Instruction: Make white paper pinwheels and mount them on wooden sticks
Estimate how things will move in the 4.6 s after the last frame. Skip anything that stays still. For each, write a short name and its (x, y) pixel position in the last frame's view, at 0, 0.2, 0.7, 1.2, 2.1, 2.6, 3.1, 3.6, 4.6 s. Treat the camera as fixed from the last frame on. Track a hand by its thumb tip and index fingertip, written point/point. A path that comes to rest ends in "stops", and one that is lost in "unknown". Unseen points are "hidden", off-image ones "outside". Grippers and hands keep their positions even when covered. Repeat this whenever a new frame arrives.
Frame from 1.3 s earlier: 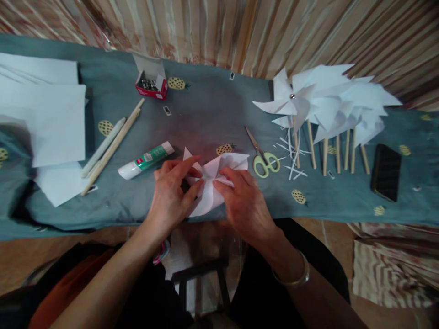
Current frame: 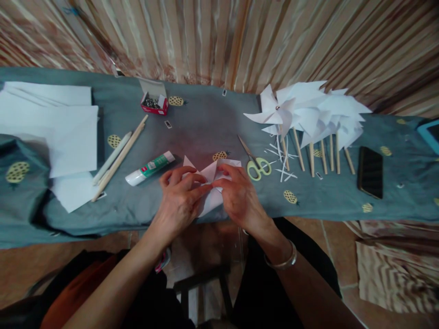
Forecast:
right hand: (222, 185)/(210, 187) (222, 185)/(209, 185) (223, 186)/(211, 186) (220, 189)/(212, 184) (220, 188)/(213, 183) (220, 189)/(215, 182) (220, 189)/(215, 183) (222, 189)/(217, 185) (248, 174)/(244, 170)

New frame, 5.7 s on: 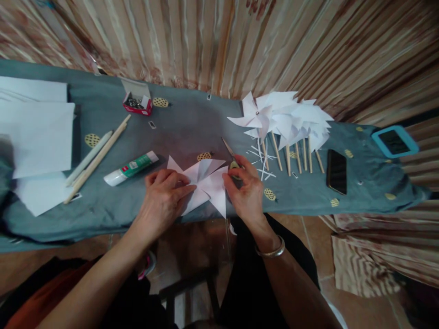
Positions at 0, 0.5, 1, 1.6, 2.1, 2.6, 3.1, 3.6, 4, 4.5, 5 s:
right hand: (227, 174)/(225, 176) (210, 186)/(203, 186) (206, 192)/(197, 190) (205, 190)/(197, 185) (204, 191)/(196, 189) (206, 192)/(195, 190) (204, 189)/(195, 191) (206, 190)/(196, 191) (207, 191)/(194, 189) (209, 189)/(195, 187) (203, 191)/(192, 189)

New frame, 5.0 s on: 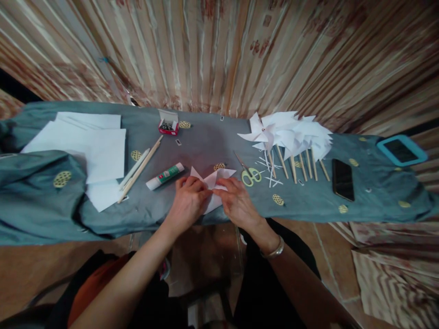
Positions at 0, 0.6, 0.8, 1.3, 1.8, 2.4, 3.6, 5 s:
white paper pinwheel without a stick: (211, 187) (206, 190) (206, 190) (206, 186) (208, 188) (211, 187) (202, 183) (196, 185)
left hand: (208, 195)/(214, 195) (191, 192)/(196, 186) (186, 194)/(193, 186) (179, 194)/(175, 181) (188, 188)/(203, 186) (200, 189)/(207, 187) (192, 182)/(193, 184) (198, 186)/(193, 182)
right hand: (221, 195)/(211, 193) (219, 197)/(212, 196) (222, 202)/(212, 195) (218, 198)/(211, 195) (219, 193)/(210, 193) (219, 192)/(210, 192) (215, 205)/(208, 182) (212, 212)/(202, 187)

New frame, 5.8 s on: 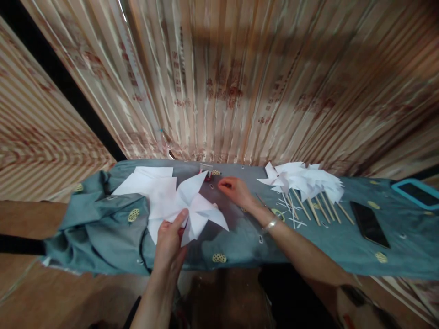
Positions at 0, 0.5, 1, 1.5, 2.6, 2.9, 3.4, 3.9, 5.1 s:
white paper pinwheel without a stick: (190, 209) (167, 208) (169, 211) (174, 211) (173, 211) (174, 211) (180, 212) (204, 211) (226, 212)
small metal thumbtack: hidden hidden hidden hidden hidden hidden (240, 206) (247, 218) (266, 218)
left hand: (191, 212)/(187, 211) (167, 213)/(165, 208) (167, 215)/(166, 209) (173, 216)/(170, 213) (172, 216)/(169, 208) (172, 217)/(169, 209) (180, 216)/(177, 215) (205, 216)/(202, 214) (228, 214)/(221, 212)
right hand: (220, 187)/(217, 188) (206, 174)/(204, 175) (204, 175)/(203, 174) (202, 178)/(204, 179) (202, 175)/(201, 176) (204, 173)/(204, 175) (229, 206)/(229, 209) (245, 223)/(243, 223) (265, 219)/(265, 218)

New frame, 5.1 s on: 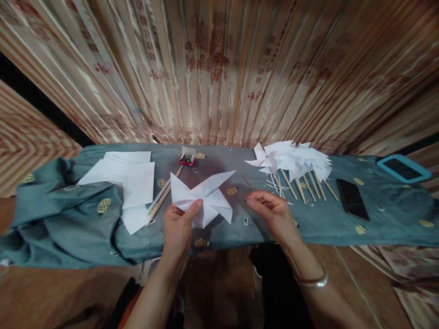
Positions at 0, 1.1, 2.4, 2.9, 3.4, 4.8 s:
white paper pinwheel without a stick: (203, 197) (222, 201) (224, 204) (222, 205) (224, 206) (231, 210)
small metal thumbtack: (246, 201) (226, 207) (227, 207) (227, 209) (229, 210) (233, 210)
left hand: (204, 199)/(198, 198) (226, 201)/(218, 196) (228, 204)/(220, 200) (229, 205)/(219, 199) (232, 207)/(222, 201) (233, 209)/(226, 204)
right hand: (246, 201)/(246, 201) (231, 209)/(226, 209) (230, 210)/(229, 211) (230, 209)/(229, 211) (231, 210)/(230, 210) (235, 212)/(232, 204)

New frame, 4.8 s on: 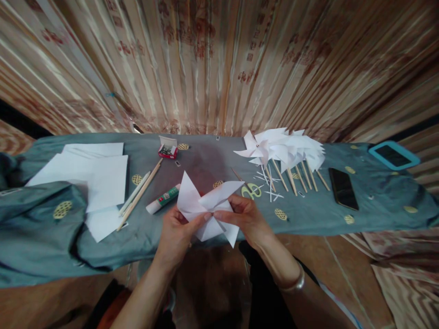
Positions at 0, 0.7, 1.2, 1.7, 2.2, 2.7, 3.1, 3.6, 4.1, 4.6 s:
left hand: (213, 211)/(207, 204) (215, 213)/(206, 201) (212, 211)/(203, 198) (212, 211)/(202, 202) (211, 211)/(202, 199) (212, 212)/(202, 199) (215, 214)/(202, 197) (213, 212)/(203, 198) (210, 208)/(204, 200) (212, 203)/(203, 193)
right hand: (214, 216)/(212, 205) (212, 217)/(211, 211) (211, 214)/(211, 215) (212, 213)/(213, 220) (211, 216)/(211, 218) (212, 216)/(212, 213) (210, 217)/(214, 214) (214, 214)/(212, 211) (215, 209)/(216, 204) (216, 208)/(213, 208)

